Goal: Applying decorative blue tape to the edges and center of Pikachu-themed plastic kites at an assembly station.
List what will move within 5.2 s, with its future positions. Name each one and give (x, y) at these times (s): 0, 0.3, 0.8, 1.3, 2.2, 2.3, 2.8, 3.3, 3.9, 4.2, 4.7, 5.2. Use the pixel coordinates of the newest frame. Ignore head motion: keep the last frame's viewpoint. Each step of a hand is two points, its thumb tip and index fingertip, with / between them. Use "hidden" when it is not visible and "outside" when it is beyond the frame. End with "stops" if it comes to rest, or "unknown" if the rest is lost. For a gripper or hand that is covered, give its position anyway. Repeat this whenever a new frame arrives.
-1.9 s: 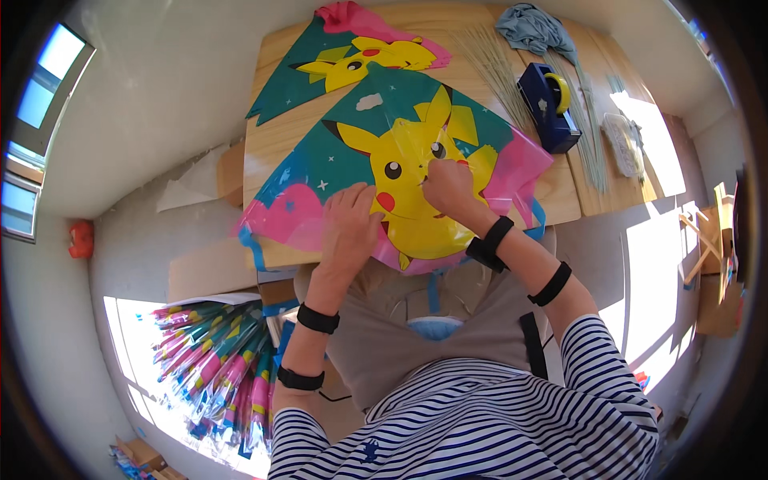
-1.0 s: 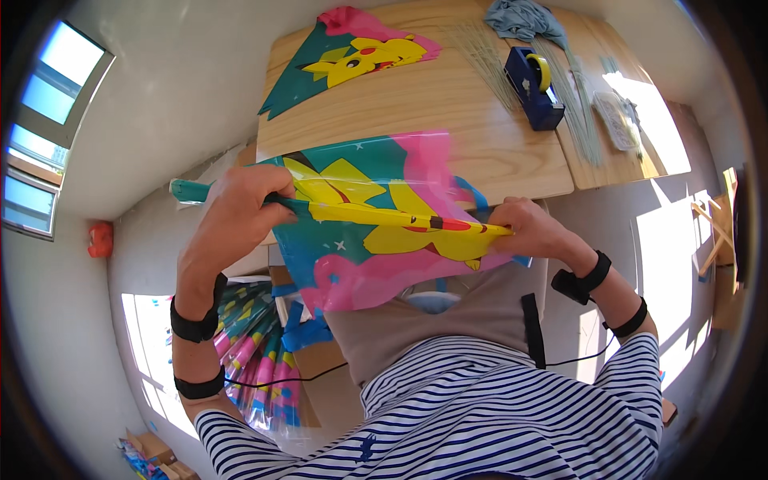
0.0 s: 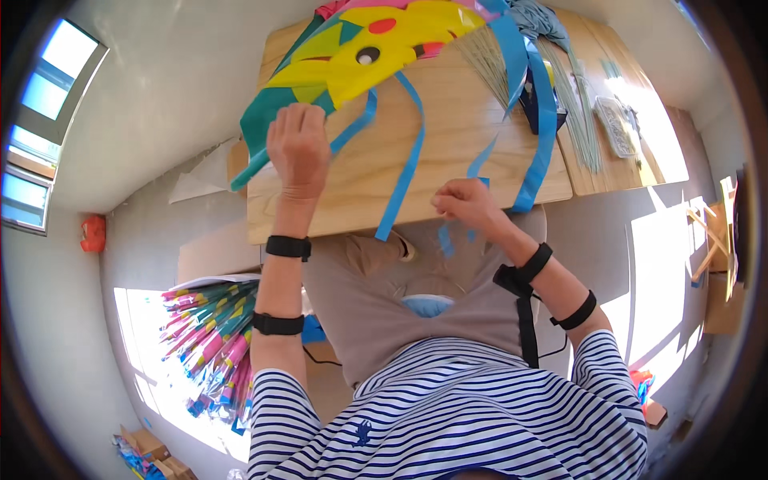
Pikachu kite with blue ribbon tails: (366, 50) (411, 127) (404, 141) (405, 145) (407, 144) stops
left hand: (318, 118)/(319, 118) (392, 188)/(392, 182) (319, 229)/(324, 230) (317, 222)/(323, 224) (314, 221)/(314, 221) (315, 221)/(313, 222) (316, 223)/(308, 223) (313, 221)/(309, 221) (314, 227)/(305, 225) stops
right hand: (436, 196)/(440, 201) (404, 164)/(404, 175) (409, 167)/(406, 174) (407, 172)/(404, 176) (410, 172)/(407, 177) (409, 173)/(407, 178) (406, 173)/(405, 177) stops

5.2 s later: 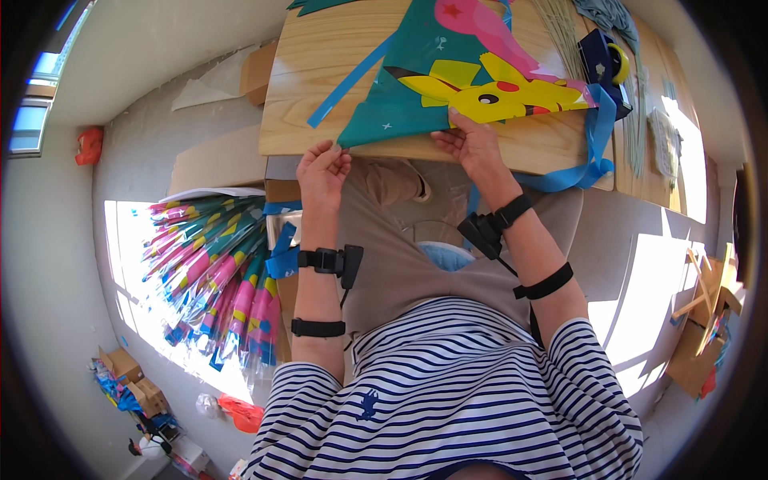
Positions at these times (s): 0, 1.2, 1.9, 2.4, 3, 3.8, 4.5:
Pikachu kite with blue ribbon tails: (468, 77) (466, 70) (445, 23) outside outside outside (414, 64)
left hand: (335, 149)/(328, 142) (363, 134)/(371, 125) (190, 48)/(191, 45) unknown
right hand: (451, 108)/(448, 112) (536, 94)/(531, 91) (700, 154)/(693, 150) unknown

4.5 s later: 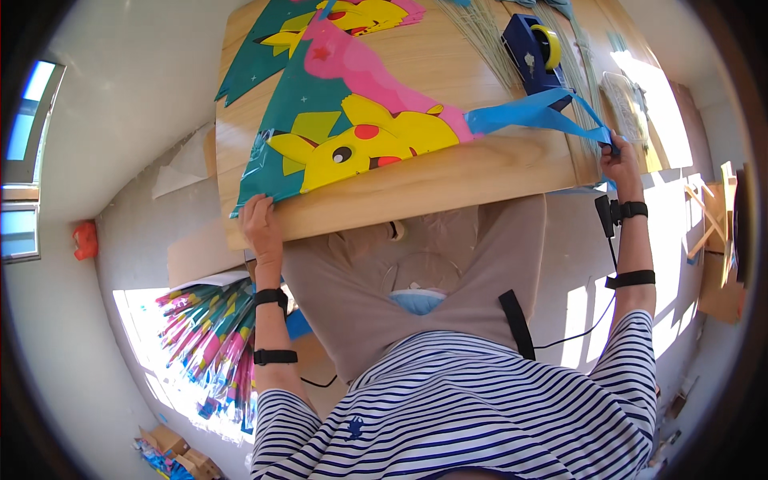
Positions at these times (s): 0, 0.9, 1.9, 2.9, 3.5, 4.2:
Pikachu kite with blue ribbon tails: (336, 126) (329, 138) (325, 141) (352, 133) (364, 131) (360, 128)
left hand: (267, 206)/(268, 200) (277, 213)/(276, 204) (316, 219)/(310, 192) (349, 205)/(346, 193) (348, 206)/(344, 191) (417, 165)/(419, 159)
right hand: (612, 130)/(609, 133) (353, 231)/(336, 190) (350, 230)/(336, 193) (584, 147)/(581, 141) (640, 129)/(647, 106) (492, 154)/(485, 153)

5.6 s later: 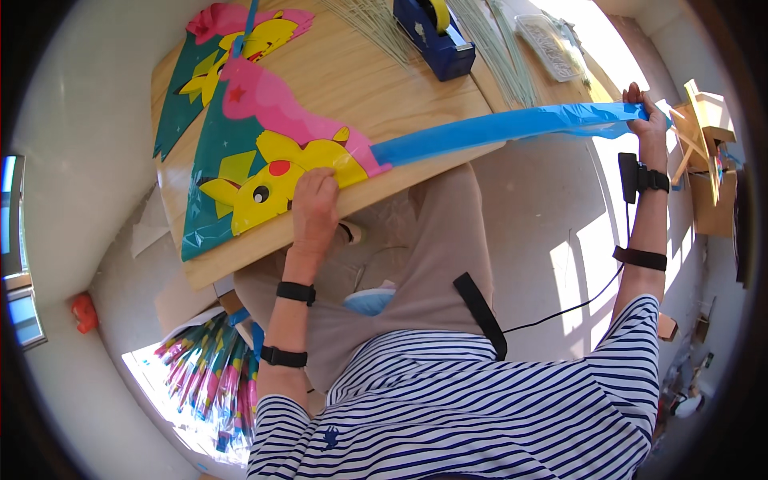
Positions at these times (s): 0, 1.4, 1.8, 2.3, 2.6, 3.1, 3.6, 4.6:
Pikachu kite with blue ribbon tails: (262, 162) (258, 159) (254, 163) (258, 165) (250, 168) (282, 154) (285, 150) (290, 148)
left hand: (331, 191)/(332, 185) (190, 211)/(197, 197) (190, 214)/(196, 205) (178, 223)/(182, 219) (148, 242)/(150, 240) (133, 290)/(135, 282) (193, 238)/(192, 226) (217, 232)/(212, 221)
right hand: (636, 92)/(629, 83) (403, 136)/(401, 136) (381, 153)/(378, 141) (384, 148)/(394, 146) (393, 148)/(400, 144) (437, 126)/(443, 123) stops

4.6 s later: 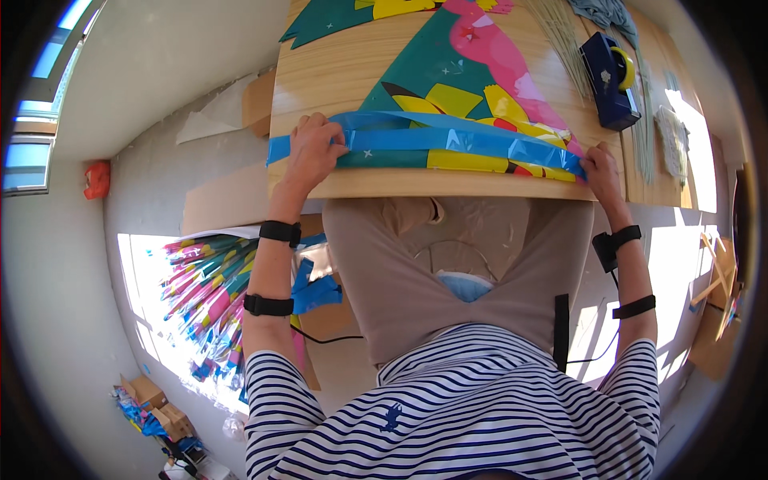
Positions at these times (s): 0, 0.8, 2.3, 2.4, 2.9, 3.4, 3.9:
left hand: (340, 145)/(340, 131) (342, 112)/(338, 111) (351, 155)/(343, 150) (352, 158)/(344, 152) (341, 167)/(342, 156) (339, 162)/(336, 152) (286, 139)/(285, 134)

